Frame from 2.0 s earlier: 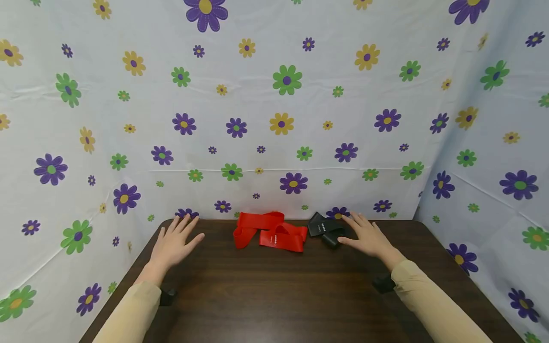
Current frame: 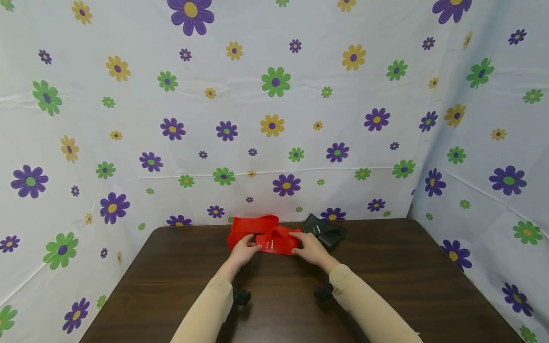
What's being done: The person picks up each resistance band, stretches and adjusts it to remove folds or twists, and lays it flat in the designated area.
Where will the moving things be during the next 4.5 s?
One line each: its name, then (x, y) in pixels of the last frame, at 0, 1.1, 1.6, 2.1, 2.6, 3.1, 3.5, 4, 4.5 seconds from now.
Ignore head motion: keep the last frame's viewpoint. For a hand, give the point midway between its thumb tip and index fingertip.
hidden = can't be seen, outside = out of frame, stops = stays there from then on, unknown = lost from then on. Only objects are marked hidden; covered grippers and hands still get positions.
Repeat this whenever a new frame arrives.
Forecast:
red resistance band: (283, 247) (282, 248) (282, 248) (285, 251) (277, 260) (275, 261) (276, 261) (280, 263) (280, 268)
left hand: (256, 243) (257, 248) (255, 247) (256, 248) (241, 257) (235, 260) (234, 261) (235, 264) (235, 267)
right hand: (291, 245) (290, 248) (291, 249) (295, 251) (299, 257) (305, 260) (309, 260) (311, 259) (318, 265)

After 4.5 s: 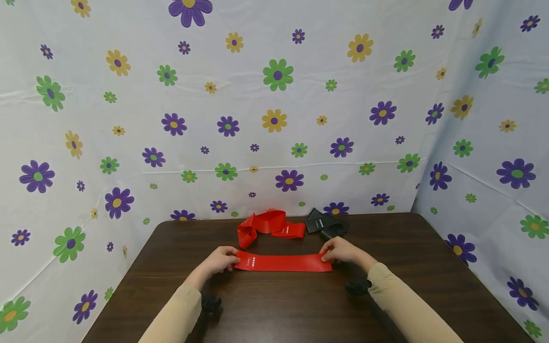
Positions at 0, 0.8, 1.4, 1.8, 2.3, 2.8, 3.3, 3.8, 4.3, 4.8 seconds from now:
red resistance band: (283, 263) (284, 264) (278, 258) (267, 253) (255, 251) (242, 254) (233, 265) (224, 272) (217, 276) (213, 282)
left hand: (239, 262) (240, 260) (232, 257) (221, 268) (212, 274) (202, 297) (194, 311) (185, 327) (182, 342) outside
right hand: (321, 260) (328, 267) (322, 252) (308, 233) (292, 217) (273, 217) (259, 223) (246, 226) (235, 228) (226, 236)

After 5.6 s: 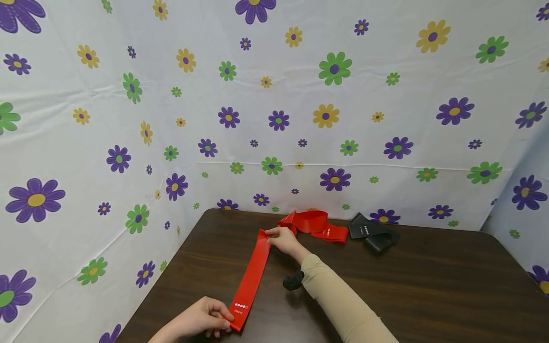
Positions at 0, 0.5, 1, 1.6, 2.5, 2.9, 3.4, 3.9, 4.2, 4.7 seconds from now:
left hand: (228, 328) (232, 329) (235, 331) (236, 332) (238, 325) (252, 284) (276, 244) (282, 238) (286, 240) (288, 242)
right hand: (265, 238) (266, 239) (265, 240) (263, 240) (264, 238) (284, 230) (307, 228) (302, 223) (297, 223) (292, 224)

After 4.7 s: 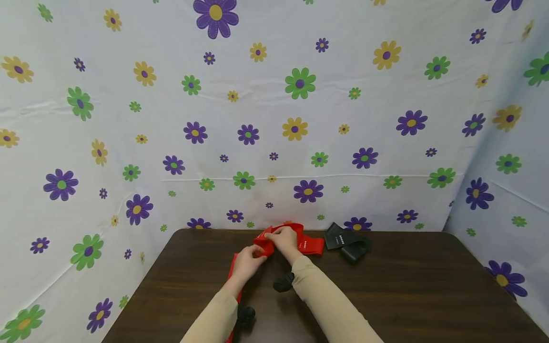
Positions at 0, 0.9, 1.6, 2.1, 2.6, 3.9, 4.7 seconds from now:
red resistance band: (265, 240) (275, 251) (278, 248) (284, 256) (293, 265) (310, 278) (308, 286)
left hand: (264, 258) (265, 253) (276, 237) (287, 250) (292, 273) (267, 282) (263, 265)
right hand: (267, 239) (276, 226) (282, 223) (291, 218) (317, 216) (359, 270) (363, 312)

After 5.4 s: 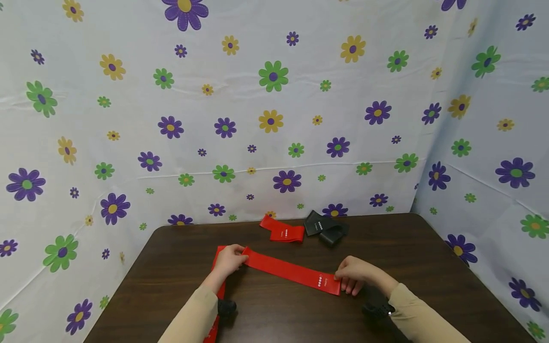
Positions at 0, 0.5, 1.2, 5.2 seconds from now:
red resistance band: (290, 272) (287, 272) (270, 272) (249, 286)
left hand: (245, 256) (242, 252) (233, 239) (245, 244)
right hand: (337, 284) (336, 289) (317, 311) unknown

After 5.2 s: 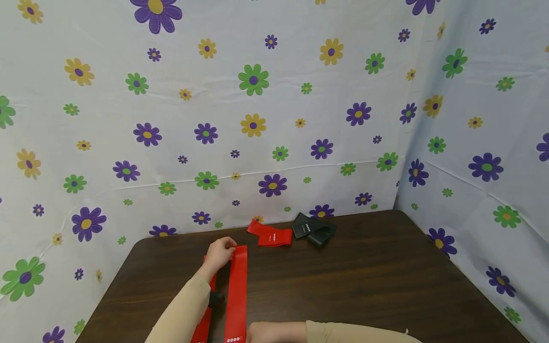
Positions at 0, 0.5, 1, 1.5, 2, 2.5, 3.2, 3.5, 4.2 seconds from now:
left hand: (233, 250) (234, 251) (234, 249) (244, 243) (256, 242) (257, 243) (262, 241) (264, 243) (258, 228)

